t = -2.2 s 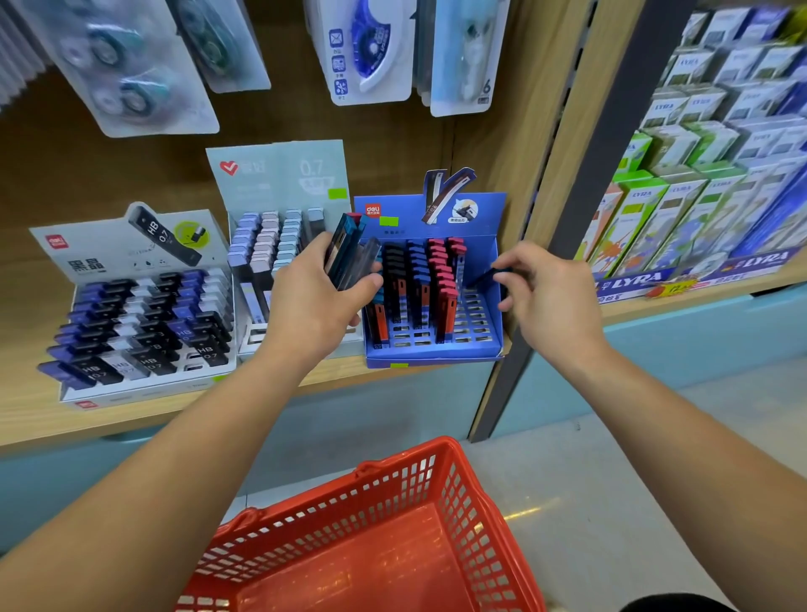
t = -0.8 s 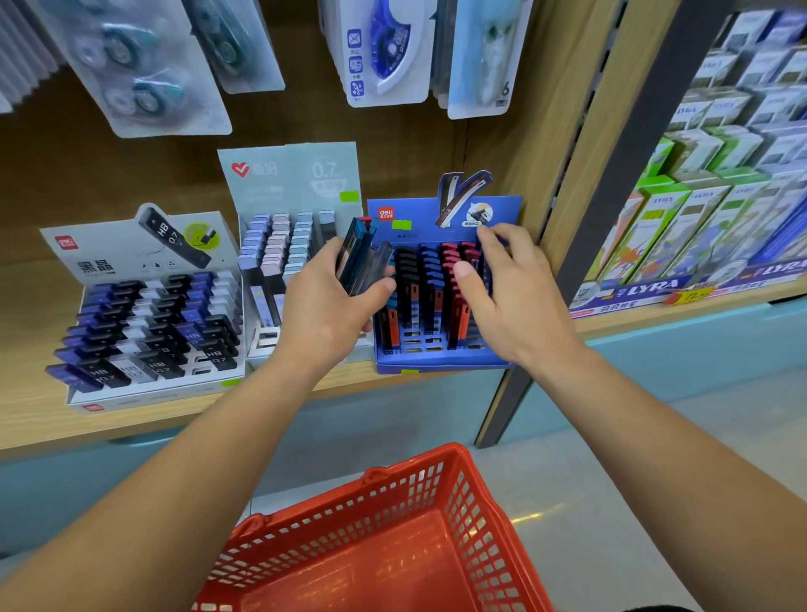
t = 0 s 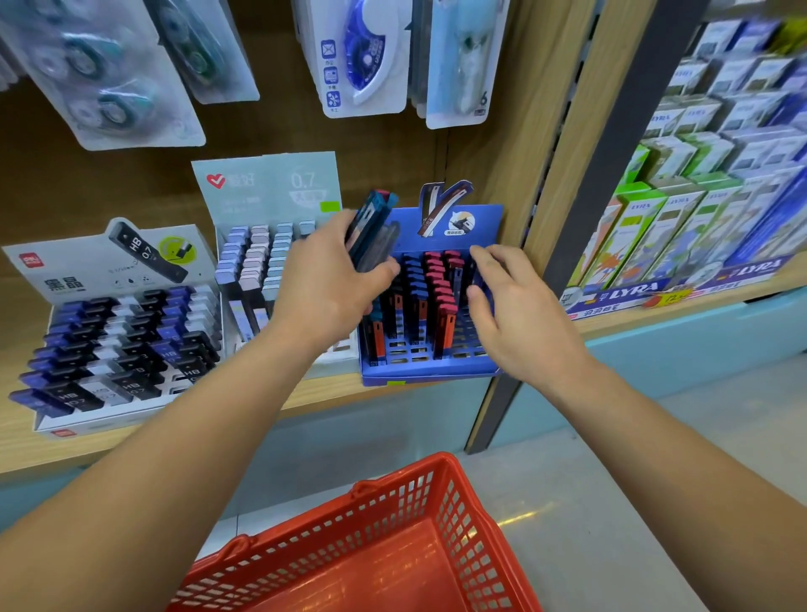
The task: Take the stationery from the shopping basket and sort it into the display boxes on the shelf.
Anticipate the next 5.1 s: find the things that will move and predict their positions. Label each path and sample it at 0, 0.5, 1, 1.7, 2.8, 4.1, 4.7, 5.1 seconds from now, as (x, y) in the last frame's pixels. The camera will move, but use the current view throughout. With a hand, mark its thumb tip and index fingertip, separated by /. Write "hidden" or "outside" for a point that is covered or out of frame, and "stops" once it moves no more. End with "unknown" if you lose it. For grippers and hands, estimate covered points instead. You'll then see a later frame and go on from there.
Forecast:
bunch of pencil lead cases: (372, 232) (468, 231) (479, 209) (481, 216) (402, 243) (172, 374) (148, 386) (67, 397)
clear lead case with pale pink cap: hidden hidden hidden hidden hidden (291, 390) (298, 413) (262, 309)
clear lead case with pale blue cap: hidden hidden hidden hidden hidden (165, 512) (133, 519) (73, 506)
left hand: (399, 255)/(376, 230) (476, 275)/(470, 236) (479, 245)/(469, 212) (480, 249)/(470, 217) (443, 278)/(417, 266) (240, 384)/(227, 368) (216, 398)/(204, 393) (122, 399)/(130, 396)
right hand: (471, 285)/(478, 246) (484, 273)/(480, 258) (479, 333)/(479, 312) (478, 407)/(463, 352) (467, 347)/(459, 317) (324, 434)/(331, 415) (277, 409)/(267, 329) (258, 287)/(265, 272)

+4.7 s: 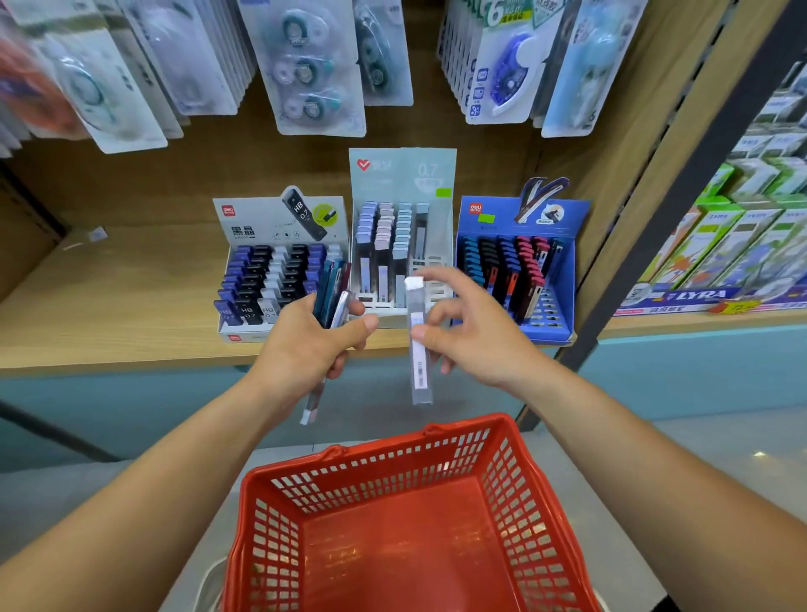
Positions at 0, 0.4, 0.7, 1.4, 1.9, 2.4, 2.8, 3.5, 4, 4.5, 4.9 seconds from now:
bunch of pencil lead cases: (330, 300) (274, 302) (272, 299) (276, 295) (370, 315) (357, 291) (349, 273) (361, 275) (334, 273) stops
clear lead case with pale pink cap: (417, 341) (389, 264) (385, 279) stops
clear lead case with pale blue cap: (315, 385) (273, 373) (275, 368) (282, 361) (366, 384) (408, 321) (395, 330) (410, 323) (427, 227) (428, 236) (421, 238)
dark red pencil lead case: hidden (284, 278) (284, 274) (341, 288) (387, 300) (371, 281) (359, 267) (373, 273) (347, 269) stops
left hand: (373, 315)/(361, 313) (306, 309)/(309, 308) (301, 300)/(302, 304) (309, 300)/(308, 305) (413, 332)/(411, 320) (401, 322)/(373, 312) (395, 301)/(368, 300) (389, 298)/(383, 294) (355, 279)/(358, 283) stops
right hand: (413, 330)/(412, 273) (398, 246)/(406, 234) (390, 265)/(395, 256) (380, 258)/(377, 239) (394, 309)/(394, 313) (452, 299)/(436, 298) (404, 343)/(414, 349) (405, 294)/(409, 256) (433, 211)/(438, 201) (433, 224)/(436, 215) (429, 214)/(421, 209)

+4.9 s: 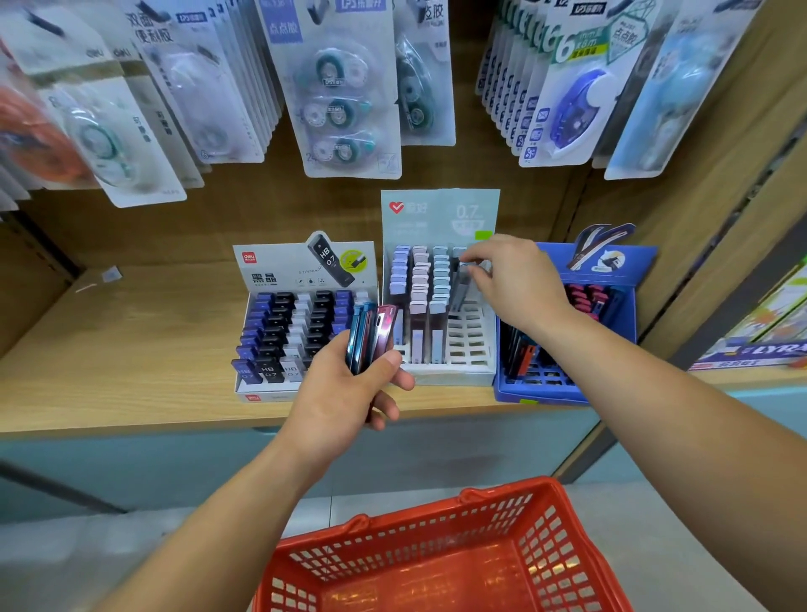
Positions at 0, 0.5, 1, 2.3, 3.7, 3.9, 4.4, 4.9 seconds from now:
bunch of pencil lead cases: (371, 337) (364, 336) (421, 366) (548, 355) (517, 294) stops
dark red pencil lead case: (383, 333) (380, 332) (471, 384) (708, 389) (627, 335) (628, 335) (619, 315) (612, 317)
left hand: (394, 348)/(390, 346) (391, 354)/(387, 357) (453, 381)/(458, 381) (571, 373)/(574, 382) (535, 305)/(532, 309) stops
right hand: (470, 261)/(460, 255) (462, 261)/(463, 234) (491, 349)/(485, 337) (718, 359)/(735, 354) (635, 321)/(634, 312) (636, 322)/(633, 315) (620, 298)/(608, 281) (623, 304)/(608, 295)

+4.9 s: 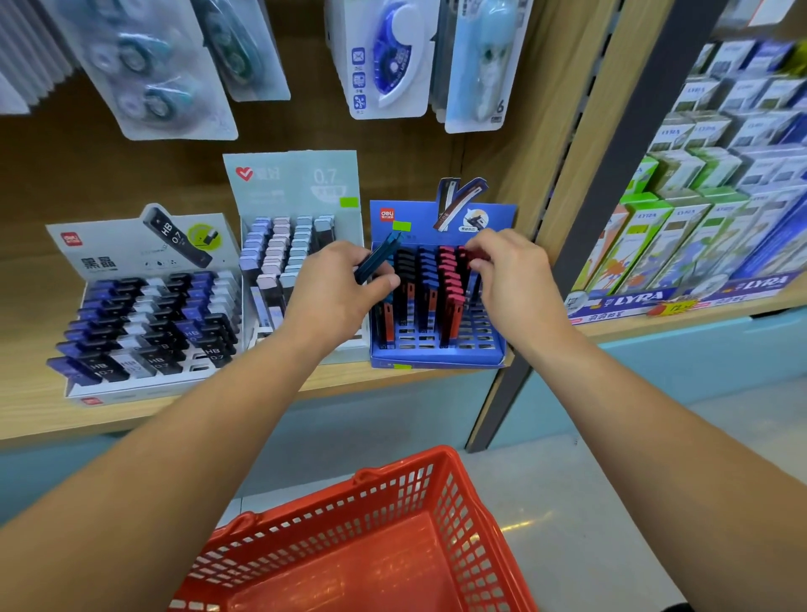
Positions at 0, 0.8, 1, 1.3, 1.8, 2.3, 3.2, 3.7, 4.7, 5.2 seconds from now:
bunch of pencil lead cases: (376, 257) (375, 257) (372, 259) (374, 258) (362, 246) (287, 404) (306, 378) (363, 333) (373, 272) (372, 272)
dark blue pencil lead case: hidden hidden hidden hidden hidden (320, 418) (370, 388) (496, 310) (492, 291) (486, 285)
left hand: (397, 274)/(392, 277) (396, 273)/(392, 277) (397, 271)/(393, 276) (397, 271)/(393, 276) (386, 252)/(382, 269) (330, 405)/(378, 405) (369, 411)/(358, 395) (390, 354)/(386, 351) (389, 284)/(385, 286) (391, 284)/(387, 286)
right hand: (485, 265)/(471, 256) (467, 278)/(467, 253) (456, 274)/(467, 251) (446, 282)/(460, 254) (450, 269)/(463, 229) (359, 338)/(357, 346) (378, 374)/(390, 339) (526, 295)/(519, 280) (515, 286)/(498, 282) (504, 271)/(490, 262)

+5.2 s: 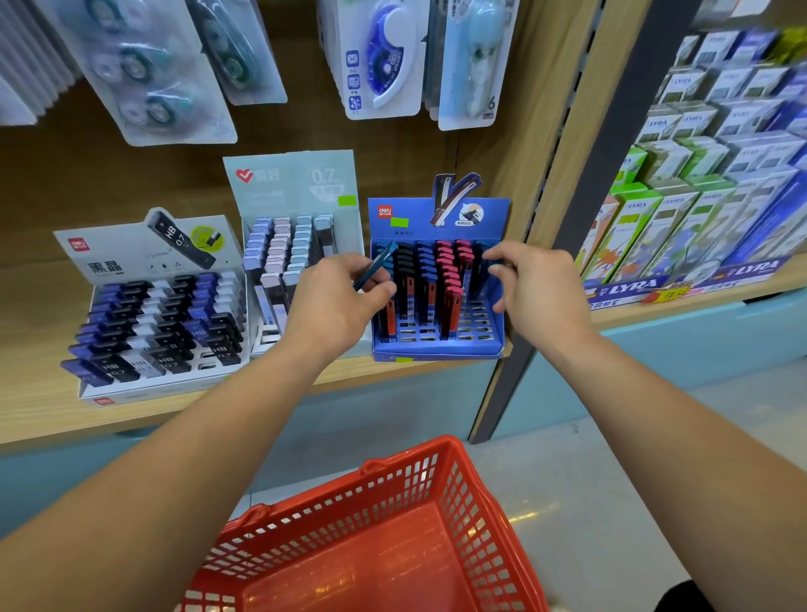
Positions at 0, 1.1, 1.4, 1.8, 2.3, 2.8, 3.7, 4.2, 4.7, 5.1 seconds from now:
bunch of pencil lead cases: (372, 268) (373, 267) (364, 242) (472, 227) (481, 266) (479, 272) (478, 274) (482, 278) (477, 271) (474, 271)
left hand: (390, 279)/(387, 281) (390, 280)/(386, 283) (392, 245)/(385, 252) (479, 222)/(488, 226) (493, 254)/(498, 246) (494, 266)/(495, 248) (492, 267)/(493, 249) (502, 253)/(500, 234) (495, 263)/(491, 245) (491, 259)/(491, 237)
right hand: (500, 263)/(486, 255) (486, 278)/(481, 236) (471, 282)/(478, 231) (514, 312)/(503, 297) (545, 302)/(535, 294) (545, 301)/(537, 293) (543, 301)/(536, 294) (541, 302)/(535, 296) (540, 301)/(536, 297) (519, 317)/(506, 297)

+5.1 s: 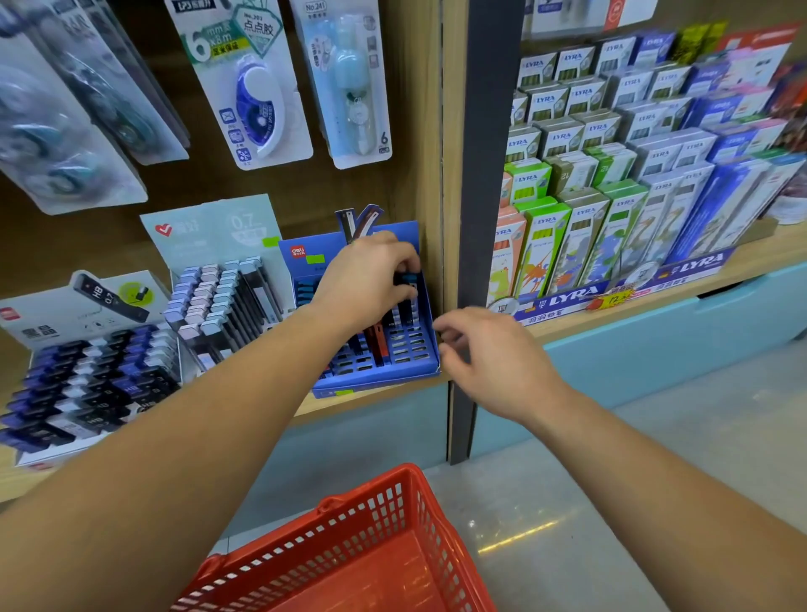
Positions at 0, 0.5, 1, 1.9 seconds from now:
left hand: (416, 285)/(414, 263) (392, 274)/(404, 265) (393, 276)/(406, 260) (308, 422)/(290, 377)
right hand: (441, 343)/(430, 323) (407, 414)/(399, 345) (405, 412)/(398, 344) (370, 405)/(400, 331)

